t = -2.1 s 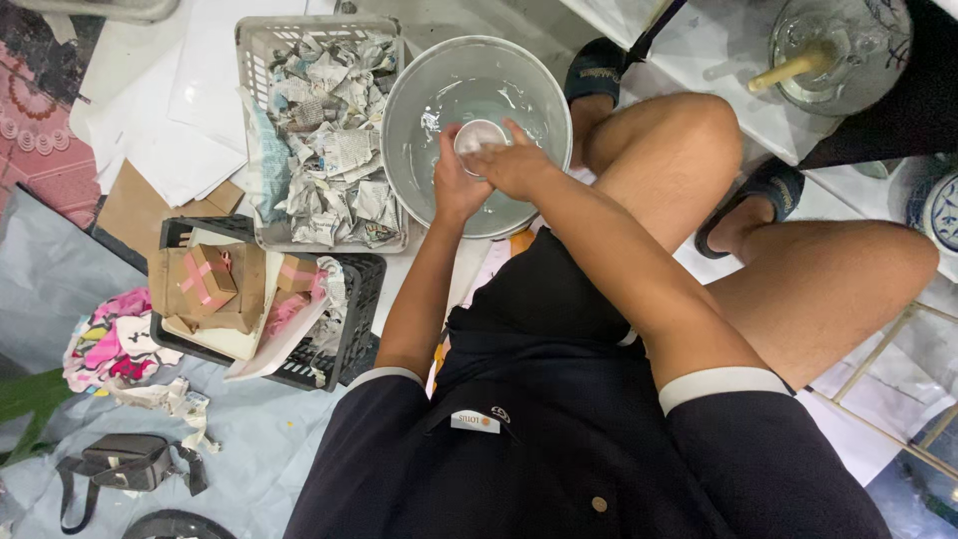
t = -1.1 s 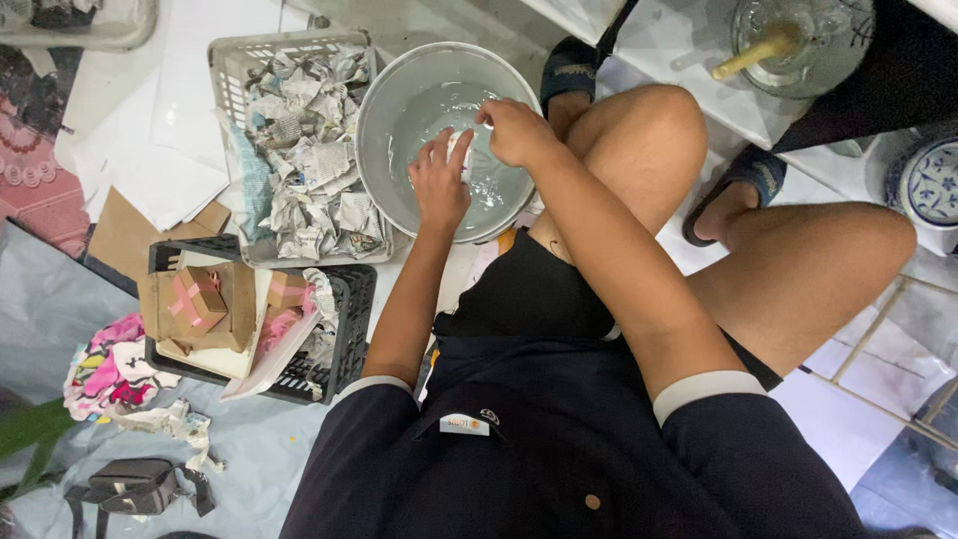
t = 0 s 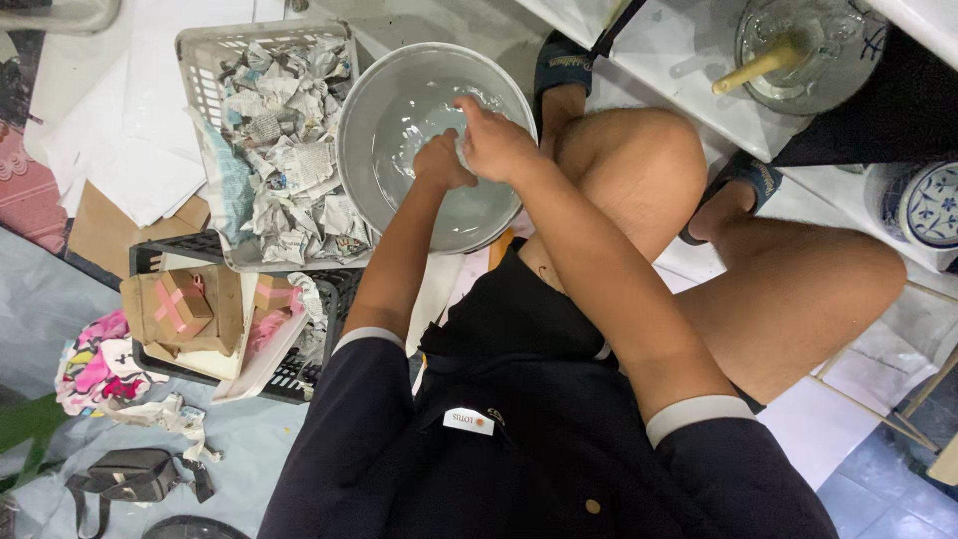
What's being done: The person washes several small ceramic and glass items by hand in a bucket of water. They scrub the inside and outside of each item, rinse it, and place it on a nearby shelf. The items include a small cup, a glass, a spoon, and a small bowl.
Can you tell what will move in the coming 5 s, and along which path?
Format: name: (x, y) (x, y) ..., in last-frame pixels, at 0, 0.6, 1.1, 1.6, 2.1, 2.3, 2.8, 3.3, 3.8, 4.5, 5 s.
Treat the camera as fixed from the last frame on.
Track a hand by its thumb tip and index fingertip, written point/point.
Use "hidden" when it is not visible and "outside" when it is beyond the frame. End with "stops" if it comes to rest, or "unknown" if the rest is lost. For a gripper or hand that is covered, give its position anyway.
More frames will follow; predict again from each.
small white ceramic cup: (461, 151) (453, 115) (439, 168) (458, 152) (454, 149) (453, 150) (453, 151) (457, 152) (446, 147) (456, 152) (449, 150)
left hand: (477, 188)/(451, 137) (464, 118)/(439, 76) (459, 189)/(421, 134) (471, 182)/(440, 128) (472, 178)/(433, 130) (469, 180)/(431, 128) (470, 183)/(435, 129) (472, 182)/(437, 131) (464, 174)/(425, 127) (471, 181)/(437, 132) (469, 180)/(429, 130)
right hand: (469, 136)/(460, 103) (456, 143)/(440, 77) (455, 164)/(429, 151) (482, 182)/(452, 155) (484, 174)/(472, 171) (471, 174)/(433, 149) (471, 168)/(450, 157) (487, 172)/(474, 167) (486, 180)/(458, 174) (480, 169)/(470, 166) (486, 170)/(466, 173)

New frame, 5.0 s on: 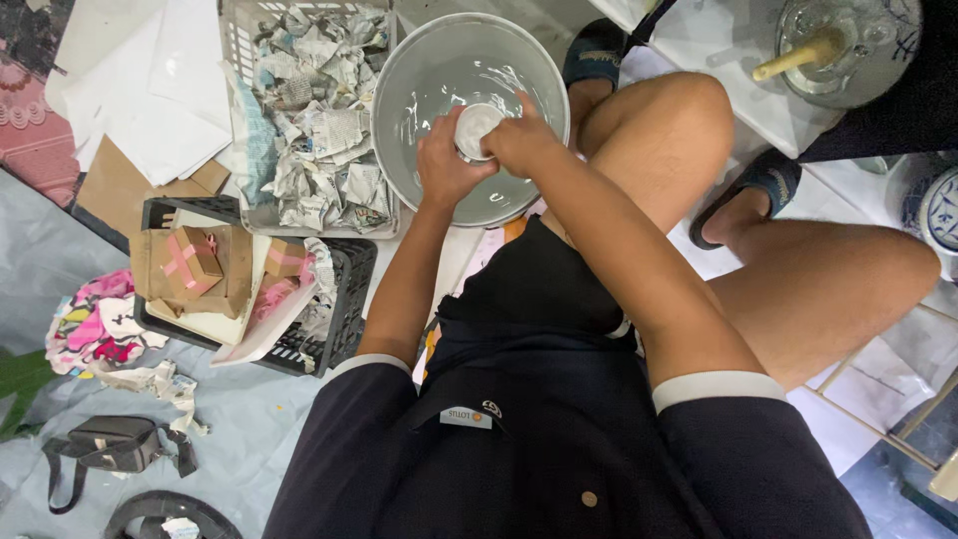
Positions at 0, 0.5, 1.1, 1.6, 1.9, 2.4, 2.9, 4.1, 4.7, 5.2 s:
small white ceramic cup: (479, 130) (487, 134) (488, 136) (480, 132) (469, 124) (426, 86) (464, 56) hidden hidden outside
left hand: (498, 160)/(464, 106) (501, 163)/(473, 108) (501, 167)/(475, 110) (499, 156)/(468, 106) (471, 155)/(455, 95) (438, 116)/(456, 86) (478, 99)/(443, 18) outside (786, 78)/(812, 61) outside
right hand: (512, 155)/(491, 158) (528, 164)/(504, 161) (514, 154)/(498, 146) (515, 151)/(495, 153) (527, 118)/(501, 95) (511, 115)/(484, 65) (512, 90)/(516, 11) (711, 138)/(747, 101) (760, 152)/(801, 125) (801, 153)/(864, 131)

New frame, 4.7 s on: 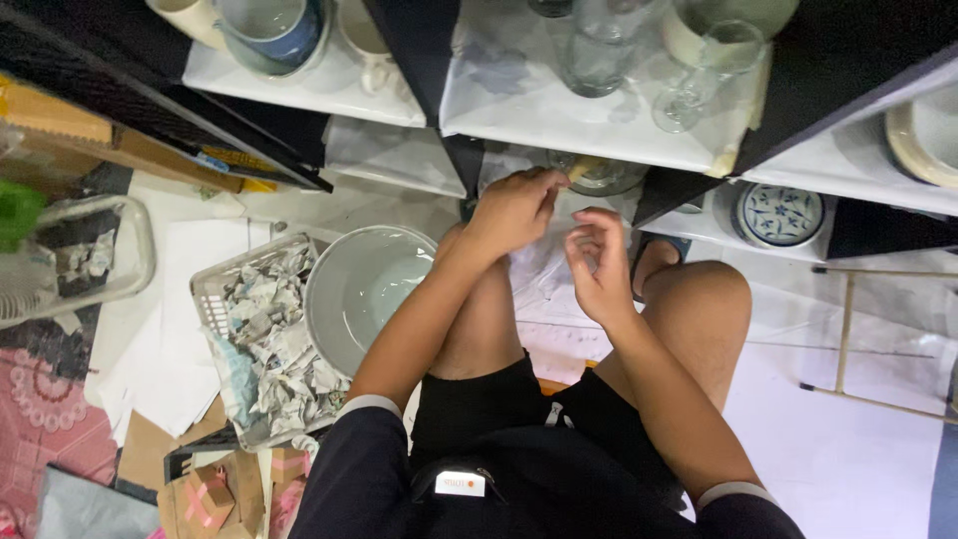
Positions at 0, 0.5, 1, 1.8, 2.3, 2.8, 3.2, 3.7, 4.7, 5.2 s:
tall clear drinking glass: (602, 42) (602, 42) outside (337, 291) (396, 287) (400, 289) (403, 287) (395, 266) (400, 281) (405, 282)
left hand: (555, 193)/(565, 177) (604, 102)/(563, 52) (629, 46)/outside (344, 288)/(332, 270) (416, 291)/(387, 293) (420, 296)/(390, 298) (424, 316)/(392, 304) (412, 287)/(375, 269) (408, 301)/(371, 271) (405, 297)/(379, 274)
right hand: (569, 244)/(581, 218) (601, 232)/(631, 202) (581, 224)/(612, 189) (388, 201)/(375, 168) (347, 237)/(326, 215) (401, 239)/(387, 214) (398, 259)/(381, 242) (409, 255)/(391, 239) (405, 291)/(393, 291) (400, 298)/(403, 301)

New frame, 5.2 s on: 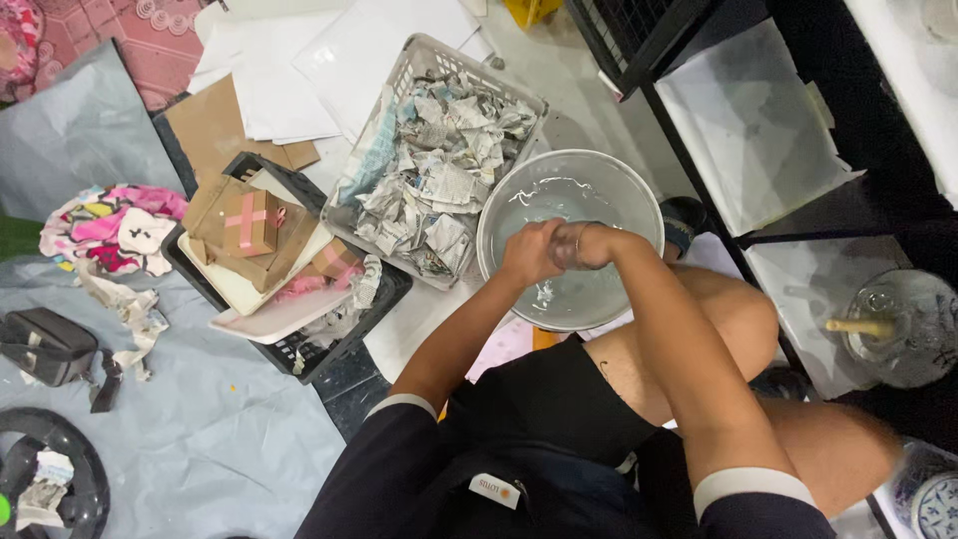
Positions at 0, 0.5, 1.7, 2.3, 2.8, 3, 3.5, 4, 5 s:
tall clear drinking glass: (569, 246) (565, 248) (563, 225) (531, 247) (555, 226) (554, 229) (563, 229) (557, 236) (573, 221)
left hand: (562, 259)/(564, 221) (563, 263)/(559, 222) (571, 261)/(544, 217) (560, 255)/(526, 236) (575, 246)/(566, 219) (582, 232)/(562, 223) (587, 251)/(544, 225) (577, 266)/(543, 233) (585, 255)/(566, 208)
right hand: (559, 258)/(554, 259) (561, 257)/(548, 261) (612, 224)/(602, 206) (611, 234)/(601, 214) (610, 235)/(603, 214) (611, 236)/(605, 218) (610, 242)/(599, 221) (601, 243)/(594, 221) (608, 222)/(599, 209)

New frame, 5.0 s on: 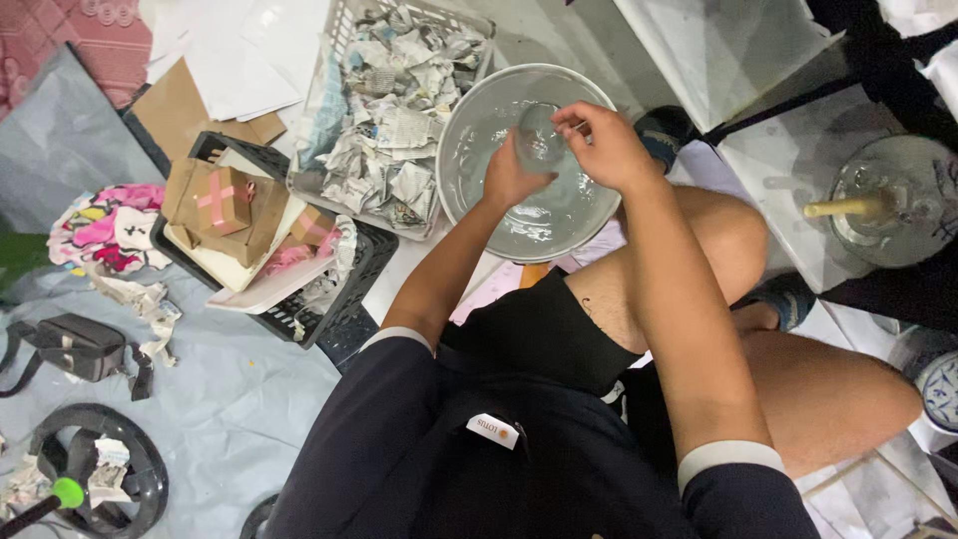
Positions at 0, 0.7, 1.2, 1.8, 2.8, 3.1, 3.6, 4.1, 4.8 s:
tall clear drinking glass: (539, 142) (540, 168) (545, 175) (548, 175) (545, 171) (544, 172) (541, 175) (525, 168) (518, 166)
left hand: (556, 176)/(530, 129) (538, 199)/(525, 145) (537, 205)/(527, 154) (535, 202)/(527, 155) (536, 201)/(520, 152) (535, 203)/(523, 153) (541, 204)/(522, 156) (535, 197)/(510, 149) (534, 170)/(527, 154)
right hand: (567, 132)/(557, 120) (533, 178)/(523, 167) (533, 193)/(523, 178) (534, 199)/(538, 196) (535, 196)/(542, 194) (536, 197)/(543, 198) (533, 193)/(538, 197) (536, 166)/(524, 167) (564, 130)/(560, 116)

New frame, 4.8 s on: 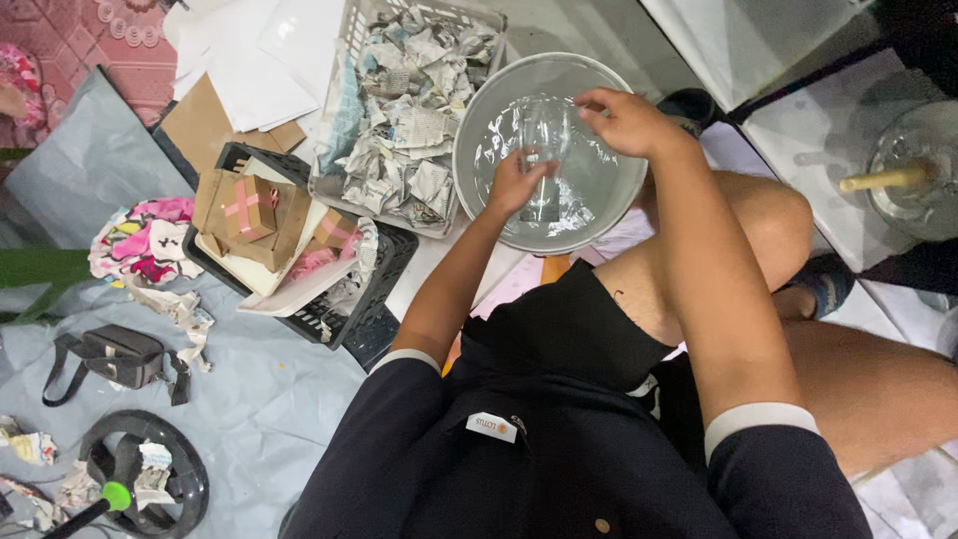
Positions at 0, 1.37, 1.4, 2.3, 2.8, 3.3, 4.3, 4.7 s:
tall clear drinking glass: (536, 157) (556, 163) (558, 164) (549, 155) (545, 145) (552, 149) (563, 154) (561, 158)
left hand: (553, 159)/(545, 145) (585, 194)/(544, 167) (584, 194)/(544, 166) (565, 186)/(532, 141) (564, 175)/(530, 114) (555, 171)/(534, 120) (551, 180)/(540, 130) (552, 187)/(541, 133)
right hand: (582, 116)/(577, 102) (582, 131)/(575, 111) (581, 130)/(575, 111) (582, 135)/(576, 116) (566, 137)/(549, 133) (548, 174)/(550, 173) (547, 182)/(546, 177) (548, 189)/(544, 182)

